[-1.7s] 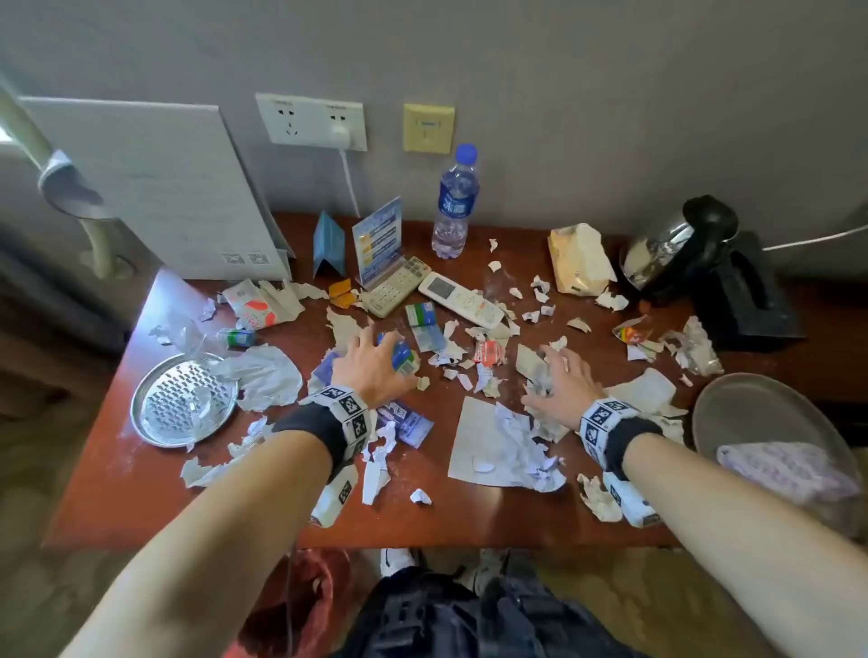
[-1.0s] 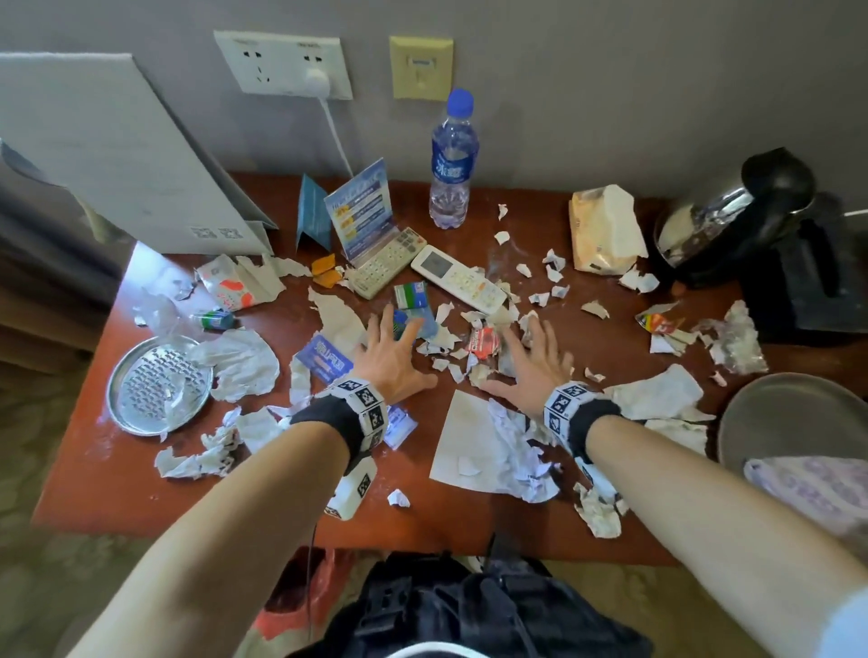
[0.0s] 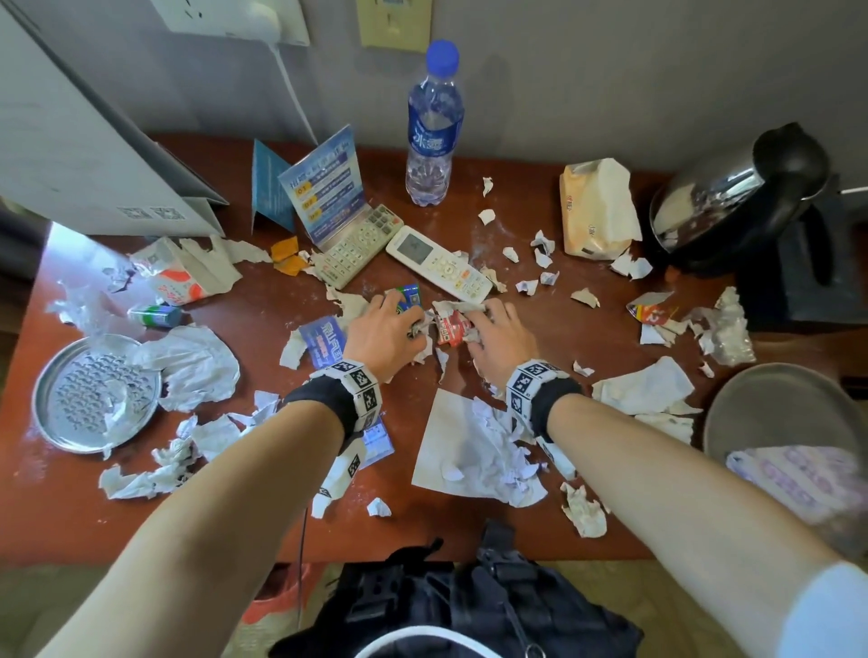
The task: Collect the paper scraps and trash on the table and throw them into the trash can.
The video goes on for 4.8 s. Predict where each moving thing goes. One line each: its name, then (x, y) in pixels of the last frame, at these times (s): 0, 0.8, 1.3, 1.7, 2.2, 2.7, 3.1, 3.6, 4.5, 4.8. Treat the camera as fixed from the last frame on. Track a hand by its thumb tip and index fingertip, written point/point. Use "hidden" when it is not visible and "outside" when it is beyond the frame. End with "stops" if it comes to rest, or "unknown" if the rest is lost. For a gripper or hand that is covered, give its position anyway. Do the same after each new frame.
blue-green wrapper with paper scraps: (408, 304) (418, 306) (413, 308) (409, 300) (397, 282) (386, 254) (366, 242) (373, 297) (10, 589) outside
bunch of beige paper scraps: (472, 326) (466, 318) (463, 322) (472, 309) (470, 279) (479, 251) (469, 243) (485, 267) (137, 496) outside
left hand: (420, 331)/(416, 315) (428, 335)/(421, 320) (416, 336)/(411, 323) (411, 322)/(406, 308) (409, 300)/(401, 279) (400, 269)/(389, 243) (380, 259)/(363, 230) (394, 310)/(369, 276) (44, 592)/(21, 574) outside
right hand: (474, 335)/(467, 306) (462, 353)/(454, 312) (458, 353)/(464, 334) (462, 305)/(468, 297) (465, 273)/(472, 267) (476, 240)/(486, 237) (461, 228)/(473, 225) (473, 254)/(479, 240) (132, 483)/(146, 435) outside/(7, 626)

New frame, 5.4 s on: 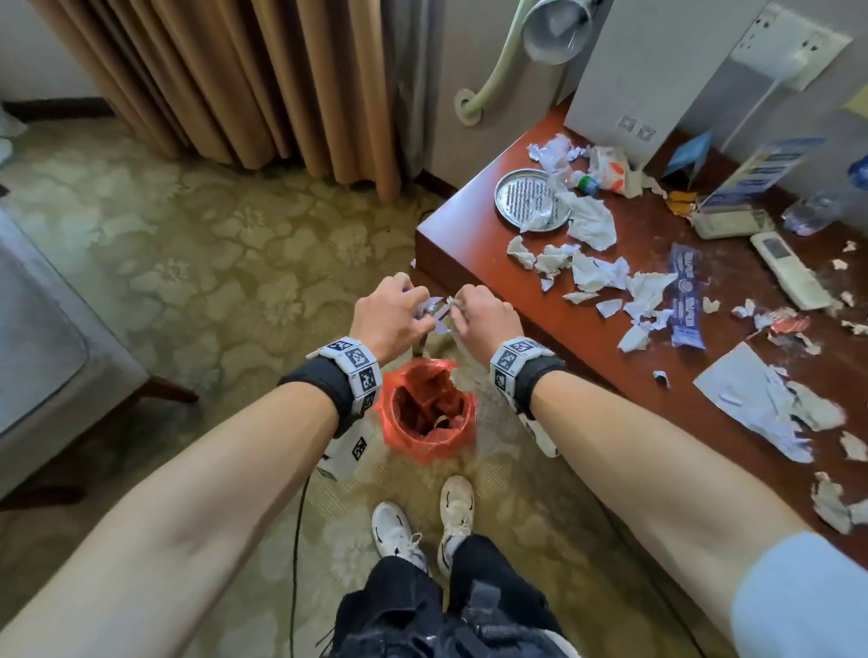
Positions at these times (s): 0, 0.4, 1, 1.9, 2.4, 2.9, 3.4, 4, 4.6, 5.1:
blue-green wrapper with paper scraps: (430, 311) (415, 353) (419, 376) (418, 399) (424, 406) (431, 412) stops
bunch of beige paper scraps: (454, 307) (440, 347) (443, 378) (432, 395) (435, 402) (440, 407) stops
left hand: (430, 313)/(417, 310) (416, 353)/(405, 352) (425, 372)/(417, 366) (419, 394)/(415, 400) (430, 410)/(423, 392) (421, 398)/(415, 391) (415, 352)/(410, 340) (542, 265)/(537, 241) (602, 213)/(587, 178) (587, 186)/(580, 148)
right hand: (452, 307)/(462, 308) (437, 342)/(445, 343) (443, 366)/(445, 361) (431, 379)/(434, 388) (438, 389)/(437, 388) (444, 391)/(449, 392) (449, 359)/(457, 348) (607, 286)/(621, 260) (652, 230)/(662, 197) (624, 194)/(638, 163)

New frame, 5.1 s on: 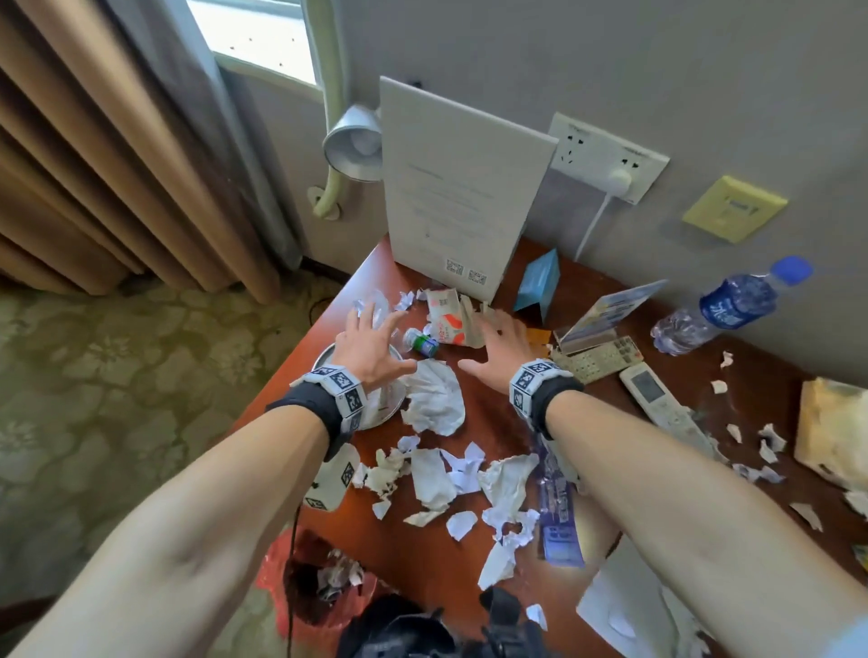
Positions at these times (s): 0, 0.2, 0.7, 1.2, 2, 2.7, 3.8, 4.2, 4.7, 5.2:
white and orange carton: (449, 317) (449, 317) (468, 332) (469, 333) (497, 386) (502, 399) (520, 395) (522, 400) (535, 379) (570, 360)
crumpled white tissue and clear plastic: (433, 396) (433, 396) (433, 396) (433, 396) (445, 419) (447, 411) (478, 391) (483, 391) (482, 383) (505, 365)
left hand: (415, 360)/(402, 308) (426, 347)/(410, 300) (463, 347)/(448, 297) (454, 343)/(433, 303) (478, 405)/(474, 359) (464, 512)/(465, 416) (490, 463)/(494, 377) (486, 427)/(487, 380) (499, 381)/(488, 362) (524, 364)/(503, 355)
right hand: (461, 360)/(474, 312) (462, 352)/(466, 308) (484, 360)/(485, 340) (481, 356)/(495, 330) (504, 420)/(508, 389) (510, 519)/(496, 422) (507, 450)/(508, 392) (532, 433)/(520, 399) (532, 390)/(541, 377) (558, 365)/(567, 367)

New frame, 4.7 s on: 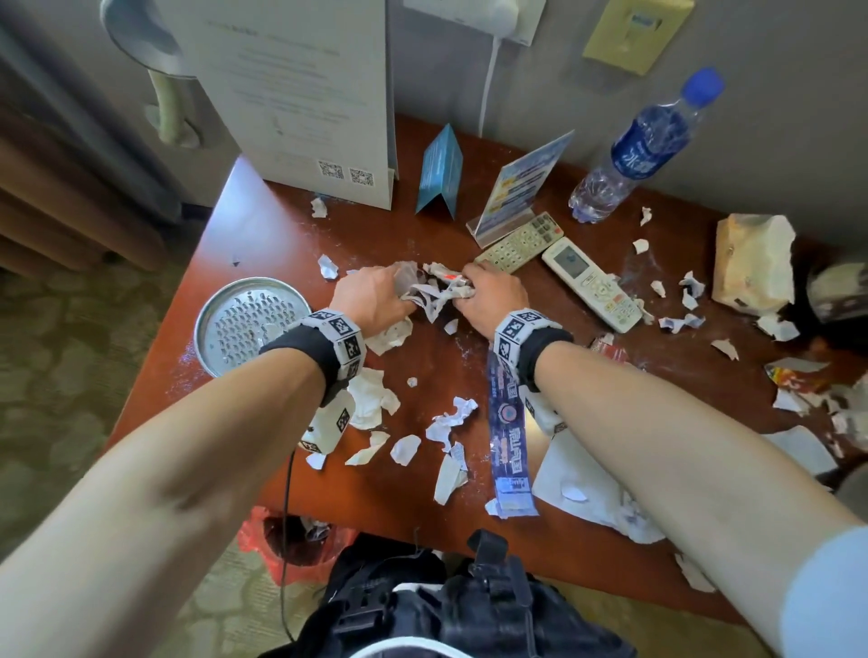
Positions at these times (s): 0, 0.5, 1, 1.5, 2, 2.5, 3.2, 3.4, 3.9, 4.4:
white and orange carton: (452, 282) (479, 251) (513, 276) (451, 333) (260, 503) (220, 637) (316, 513) (319, 502) (318, 499) (333, 510)
crumpled white tissue and clear plastic: (399, 301) (412, 274) (434, 297) (366, 374) (184, 559) outside (296, 542) (305, 525) (306, 523) (314, 532)
left hand: (416, 294)/(401, 276) (432, 268)/(410, 264) (456, 292)/(428, 304) (381, 378)/(357, 386) (178, 563)/(165, 561) (188, 657)/(183, 629) (295, 539)/(291, 534) (302, 527)/(299, 519) (316, 531)/(297, 503) (271, 592)/(255, 566)
right hand: (453, 295)/(461, 279) (470, 260)/(481, 261) (509, 292)/(510, 293) (446, 343)/(457, 350) (260, 515)/(274, 513) outside/(229, 657) (310, 529)/(314, 519) (317, 515)/(323, 516) (315, 512)/(323, 494) (291, 565)/(299, 544)

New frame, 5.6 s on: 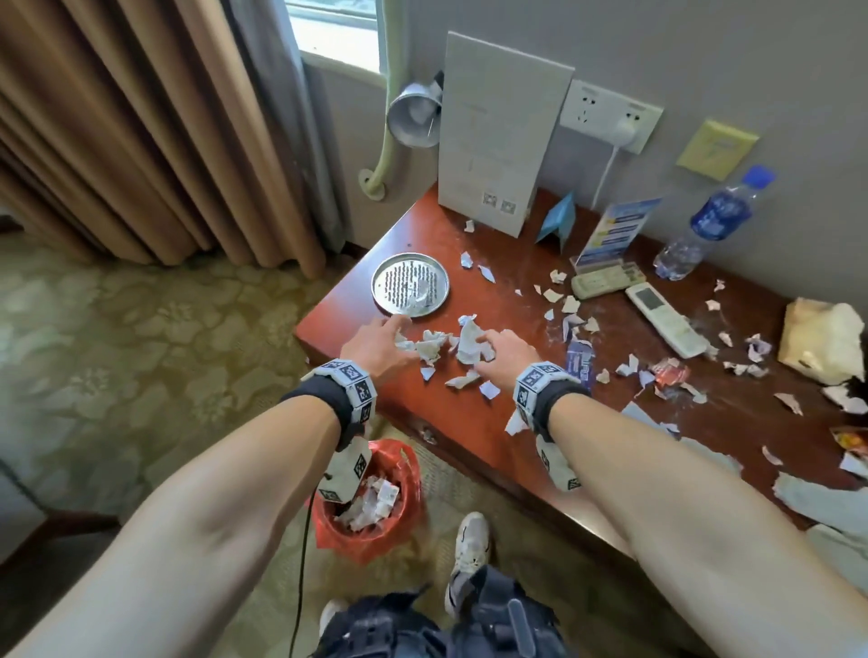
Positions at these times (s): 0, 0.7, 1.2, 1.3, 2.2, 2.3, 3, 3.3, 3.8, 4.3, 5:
bunch of white paper scraps: (450, 345) (450, 345) (450, 345) (450, 345) (476, 345) (492, 344) (518, 354) (521, 355) (525, 335) (547, 343) (548, 344)
long blue wrapper: (579, 362) (579, 362) (579, 362) (579, 362) (579, 362) (579, 362) (598, 358) (601, 342) (605, 319) (624, 339) (639, 328)
white paper sheet: (636, 470) (636, 470) (636, 470) (636, 470) (636, 470) (636, 470) (636, 470) (636, 470) (636, 470) (652, 458) (600, 403)
left hand: (424, 350)/(409, 318) (433, 301)/(430, 292) (414, 296)/(422, 300) (420, 293)/(429, 294) (488, 393)/(482, 340) (500, 395)/(495, 341) (528, 400)/(529, 343) (522, 375)/(532, 330) (527, 349)/(540, 301) (546, 387)/(572, 337) (557, 378)/(570, 329)
right hand: (476, 361)/(477, 337) (489, 319)/(486, 298) (491, 320)/(490, 299) (494, 321)/(492, 299) (523, 368)/(539, 325) (533, 391)/(546, 333) (553, 416)/(571, 345) (555, 392)/(579, 332) (560, 361)/(583, 310) (610, 433)/(601, 353) (599, 417)/(611, 345)

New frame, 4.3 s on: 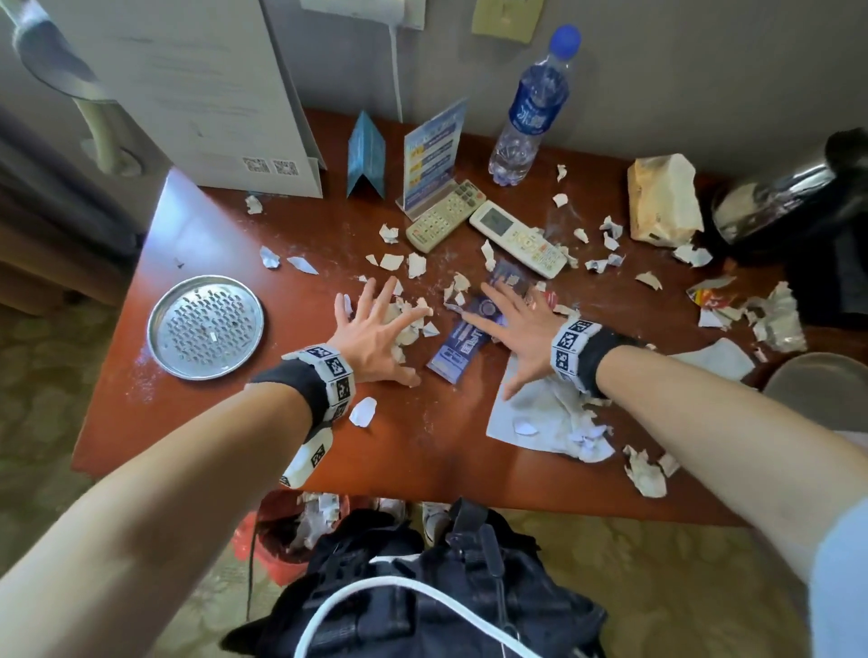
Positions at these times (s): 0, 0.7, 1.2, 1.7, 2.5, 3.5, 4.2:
bunch of white paper scraps: (406, 323) (405, 325) (400, 323) (400, 326) (385, 295) (225, 425) (189, 598)
long blue wrapper: (475, 326) (480, 311) (467, 291) (458, 297) (449, 265) (256, 379) (191, 587)
white paper sheet: (545, 412) (478, 378) (451, 331) (436, 326) (438, 287) (262, 389) (216, 564)
small red wrapper: (540, 299) (544, 298) (496, 356) stops
left hand: (421, 380)/(428, 306) (428, 368)/(422, 299) (434, 358)/(410, 295) (406, 346)/(397, 313) (397, 300)/(375, 295) (226, 442)/(208, 473) (190, 611)/(164, 647)
right hand: (501, 399)/(465, 310) (484, 390)/(471, 301) (450, 354)/(447, 289) (448, 324)/(440, 298) (456, 289)/(467, 286) (282, 382)/(309, 379) (217, 592)/(243, 585)

